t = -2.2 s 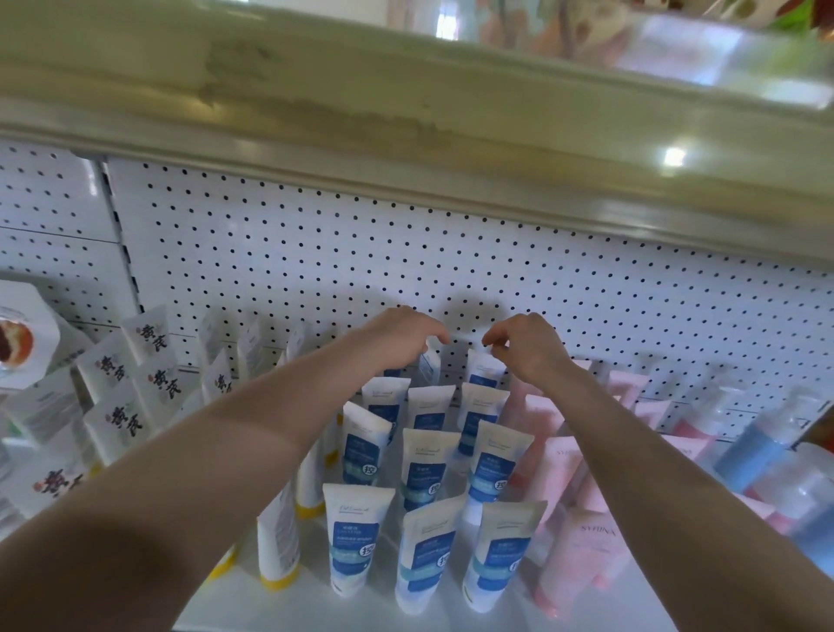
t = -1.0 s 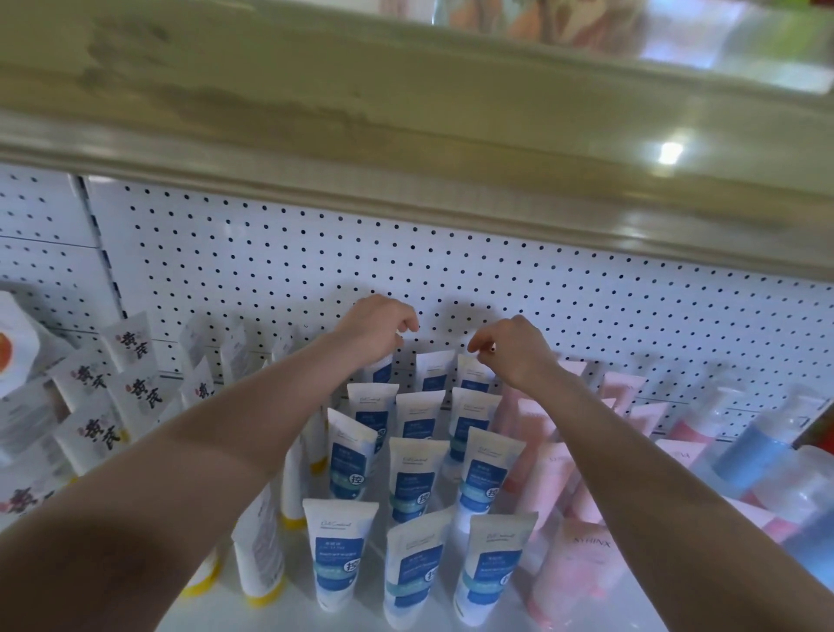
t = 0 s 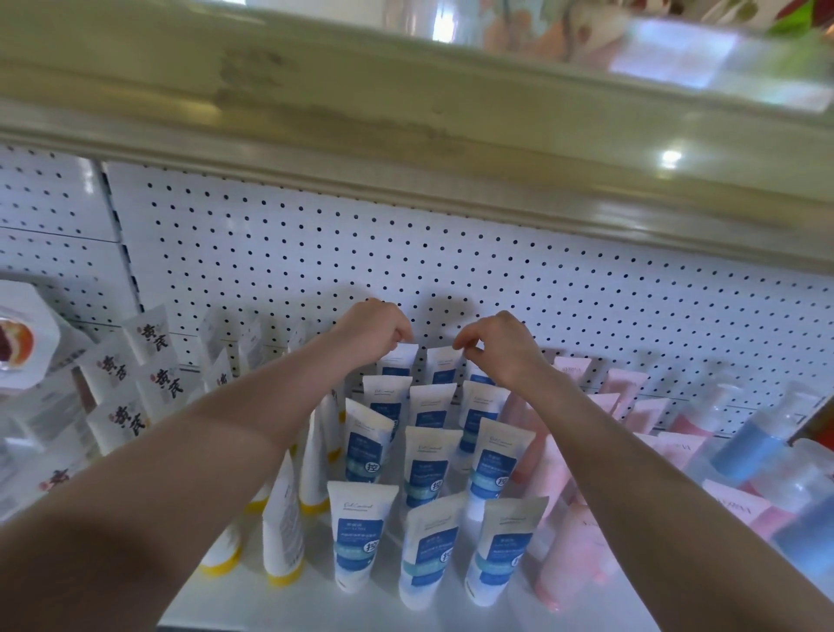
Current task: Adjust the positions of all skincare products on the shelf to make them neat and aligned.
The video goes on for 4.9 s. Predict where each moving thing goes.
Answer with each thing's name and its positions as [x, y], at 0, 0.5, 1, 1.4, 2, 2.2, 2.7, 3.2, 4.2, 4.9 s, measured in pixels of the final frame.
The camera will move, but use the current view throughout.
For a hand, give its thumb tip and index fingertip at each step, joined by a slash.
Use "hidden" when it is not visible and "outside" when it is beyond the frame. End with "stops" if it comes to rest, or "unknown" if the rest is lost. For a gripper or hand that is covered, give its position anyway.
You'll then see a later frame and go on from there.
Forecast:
white tube with yellow cap: [222, 547] [222, 547] [222, 547] [190, 532] [199, 525] [208, 522] [213, 525] stops
white tube with yellow cap: [258, 495] [258, 495] [258, 495] [258, 495] hidden hidden hidden hidden hidden [236, 428]
left hand: [386, 337]/[408, 336] [374, 335]/[391, 334] [266, 385]/[284, 375] [212, 446]/[235, 433] [199, 473]/[220, 445] [193, 478]/[221, 442] [193, 478]/[219, 456] [68, 450]/[94, 412] [81, 429]/[100, 417] [203, 398]/[238, 389]
right hand: [468, 346]/[450, 348] [432, 353]/[416, 350] [347, 400]/[336, 397] [248, 465]/[270, 456] [269, 489]/[253, 458] [278, 490]/[253, 429] [259, 497]/[250, 464] [163, 459]/[151, 431] [151, 438]/[135, 424] [312, 393]/[280, 391]

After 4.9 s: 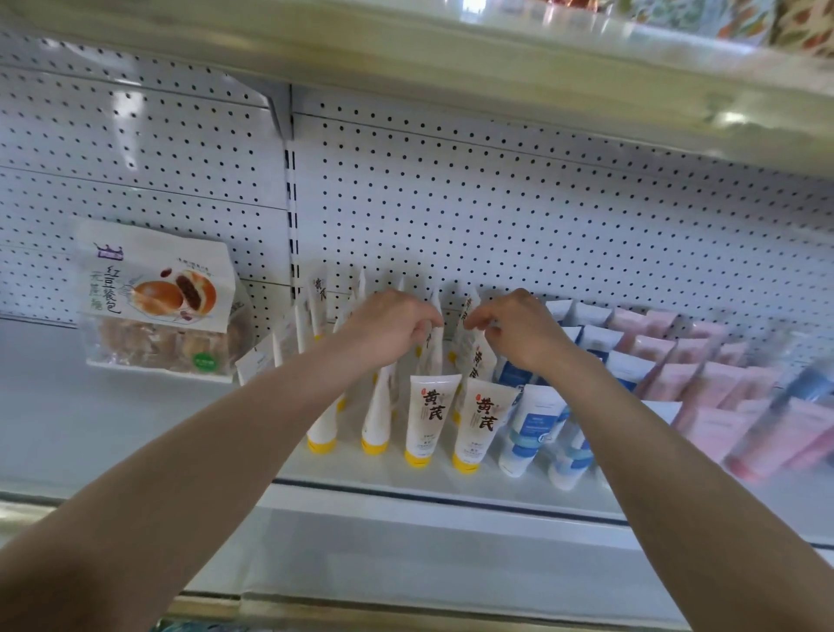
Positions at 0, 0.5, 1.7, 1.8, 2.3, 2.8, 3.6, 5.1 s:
left hand: [419, 326]/[438, 321] [443, 337]/[452, 332] [433, 296]/[444, 300] [433, 293]/[444, 295] [436, 319]/[448, 310] [447, 316]/[449, 311] [442, 280]/[445, 277] [413, 266]/[421, 266]
right hand: [497, 325]/[467, 324] [493, 347]/[477, 336] [505, 304]/[491, 306] [501, 301]/[484, 305] [488, 323]/[469, 318] [472, 326]/[470, 321] [499, 288]/[491, 294] [466, 276]/[456, 275]

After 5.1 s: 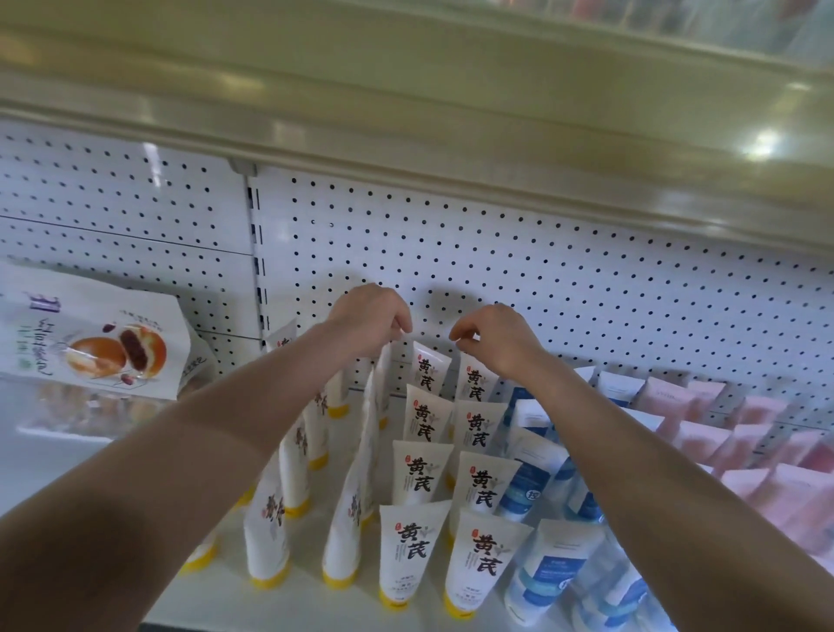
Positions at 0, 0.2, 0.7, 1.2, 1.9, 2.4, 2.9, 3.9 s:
white tube with yellow cap: [336, 391] [336, 391] [331, 360] [333, 363] [332, 369] [324, 376] stops
white tube with yellow cap: [315, 430] [315, 430] [315, 430] [315, 430] [315, 430] [315, 430] [310, 412] [308, 407]
left hand: [398, 327]/[409, 326] [368, 325]/[377, 318] [324, 324]/[345, 325] [343, 330]/[345, 326] [340, 329]/[344, 321] [333, 363]/[326, 359] [326, 379]/[323, 376] [302, 368]/[326, 366]
right hand: [463, 339]/[451, 337] [428, 333]/[419, 337] [367, 341]/[392, 346] [382, 341]/[383, 342] [389, 337]/[376, 338] [349, 387]/[376, 390] [394, 375]/[353, 375] [367, 383]/[363, 377]

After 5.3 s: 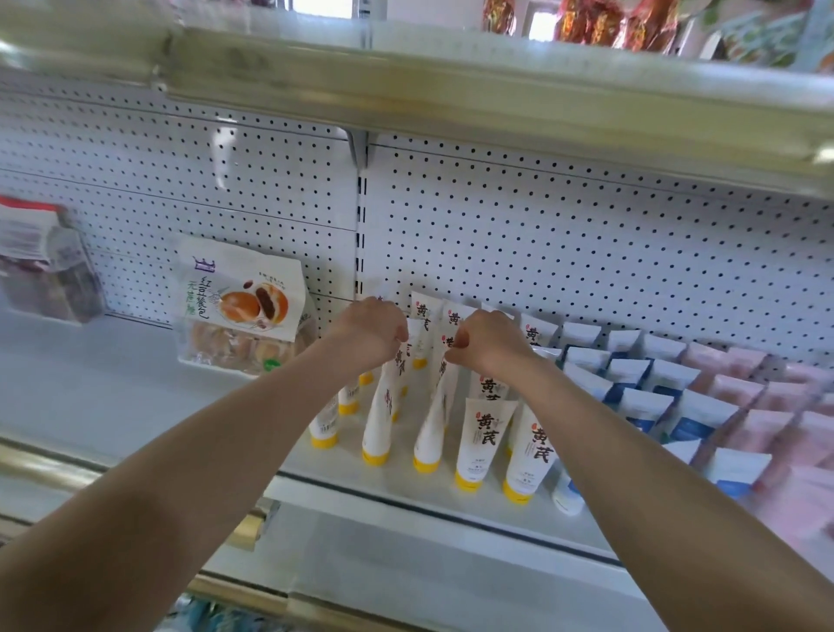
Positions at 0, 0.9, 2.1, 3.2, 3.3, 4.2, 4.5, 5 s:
white tube with yellow cap: [325, 420] [325, 420] [325, 420] [330, 401] stops
white tube with yellow cap: [394, 378] [396, 367] [391, 358] stops
white tube with yellow cap: [348, 396] [348, 396] [348, 396] [348, 396] [348, 396] [348, 396] [348, 396] [342, 350]
left hand: [393, 336]/[407, 337] [383, 328]/[401, 334] [379, 372]/[399, 363] [288, 360]/[330, 355] [299, 365]/[329, 355] [325, 330]/[333, 333] [321, 329]/[352, 324] [351, 338]/[358, 332]
right hand: [450, 352]/[463, 361] [450, 344]/[438, 346] [431, 394]/[432, 388] [355, 359]/[352, 355] [349, 368]/[349, 364] [382, 323]/[379, 327] [399, 337]/[390, 332] [399, 346]/[393, 339]

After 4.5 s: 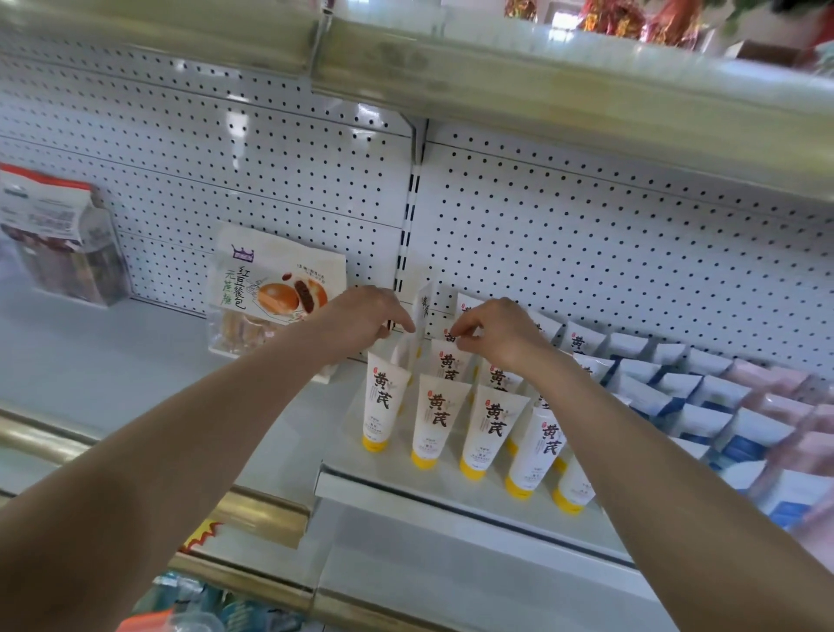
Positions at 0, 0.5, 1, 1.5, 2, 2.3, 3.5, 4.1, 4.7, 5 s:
left hand: [381, 329]/[411, 325] [407, 339]/[414, 333] [410, 327]/[413, 327] [416, 293]/[416, 298] [416, 305]/[426, 298] [412, 306]/[424, 300] [426, 287]/[427, 286] [423, 284]/[433, 284] [455, 267]/[466, 265] [457, 275]/[471, 269]
right hand: [460, 341]/[450, 335] [456, 350]/[448, 342] [448, 330]/[451, 339] [465, 308]/[455, 305] [457, 324]/[452, 318] [457, 323]/[451, 316] [479, 303]/[472, 299] [481, 299]/[471, 295] [497, 290]/[488, 285] [513, 301]/[503, 292]

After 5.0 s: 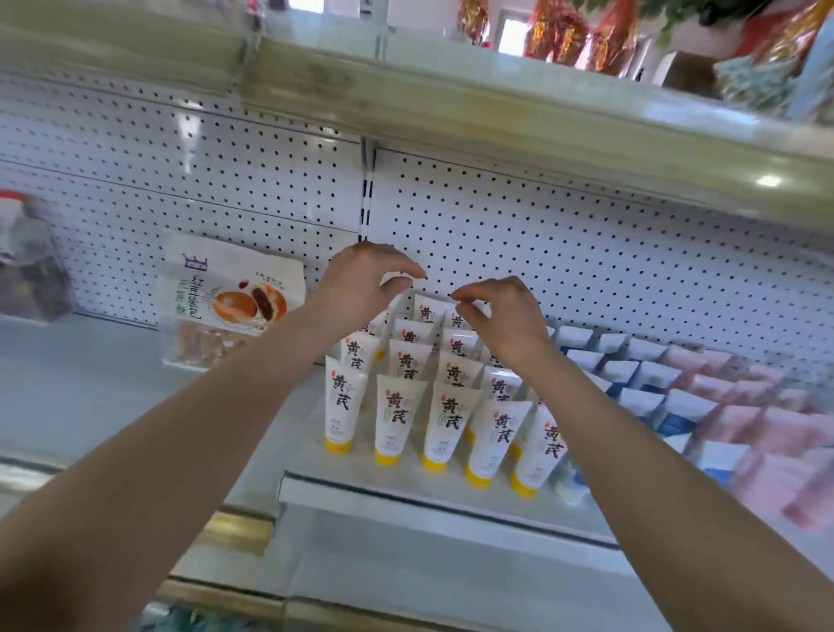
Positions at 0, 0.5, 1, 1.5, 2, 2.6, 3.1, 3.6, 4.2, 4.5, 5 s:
left hand: [408, 278]/[421, 272] [384, 415]/[393, 388] [329, 493]/[308, 453] [353, 451]/[325, 416] [346, 443]/[323, 435] [344, 457]/[310, 425] [399, 506]/[395, 471] [444, 484]/[419, 440] [452, 463]/[424, 439] [446, 461]/[425, 450] [440, 474]/[422, 449]
right hand: [463, 300]/[453, 292] [478, 414]/[468, 392] [415, 500]/[415, 480] [381, 468]/[398, 461] [382, 458]/[399, 454] [386, 471]/[400, 454] [468, 496]/[482, 474] [477, 480]/[489, 473] [477, 476]/[490, 475] [476, 474]/[490, 474] [483, 487]/[494, 471]

